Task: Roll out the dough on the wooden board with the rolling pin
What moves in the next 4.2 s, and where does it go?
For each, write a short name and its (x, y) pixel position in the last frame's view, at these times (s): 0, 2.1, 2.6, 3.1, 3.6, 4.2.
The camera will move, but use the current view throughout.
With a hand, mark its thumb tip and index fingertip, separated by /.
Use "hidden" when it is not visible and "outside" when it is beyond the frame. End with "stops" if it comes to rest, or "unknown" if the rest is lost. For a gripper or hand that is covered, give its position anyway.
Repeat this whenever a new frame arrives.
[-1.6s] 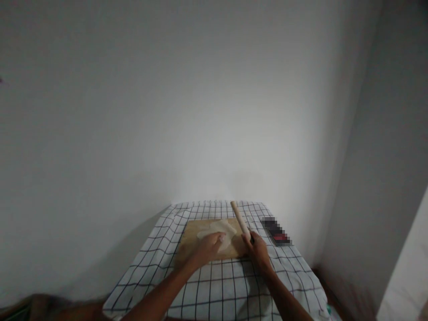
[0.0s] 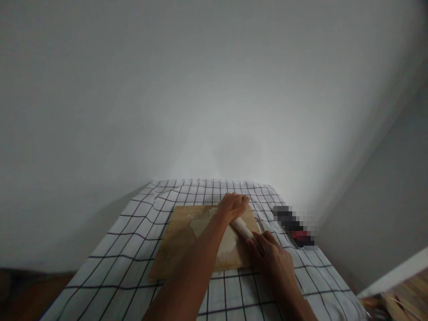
wooden rolling pin: (241, 227) (239, 233) (236, 239) (244, 228) (249, 223) (250, 221)
right hand: (252, 241)/(251, 240) (269, 243)/(258, 241) (268, 249)/(258, 250) (268, 239)/(258, 235) (263, 231)/(259, 231) (263, 229)/(259, 230)

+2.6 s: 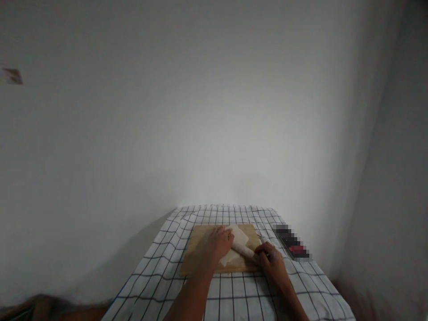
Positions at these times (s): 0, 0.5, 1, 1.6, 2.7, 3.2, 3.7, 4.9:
wooden rolling pin: (241, 249) (247, 242) (253, 238) (253, 237) (245, 240) (244, 240) (251, 237) (249, 241)
left hand: (231, 235)/(231, 230) (239, 223)/(239, 226) (252, 214)/(248, 217) (252, 216)/(249, 218) unknown
right hand: (263, 253)/(256, 255) (265, 248)/(258, 246) (262, 242)/(260, 243) (261, 241)/(260, 243) (259, 243)/(258, 249) (261, 242)/(259, 247) (264, 239)/(261, 242) (261, 242)/(258, 242)

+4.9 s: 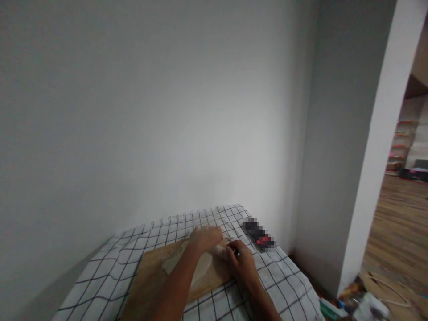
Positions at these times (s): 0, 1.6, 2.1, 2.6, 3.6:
wooden rolling pin: (218, 251) (222, 245) (224, 242) (225, 243) (208, 264)
left hand: (221, 239)/(223, 239) (221, 233)/(219, 231) (226, 224)/(221, 224) (220, 236)/(221, 233) (203, 255)/(203, 247)

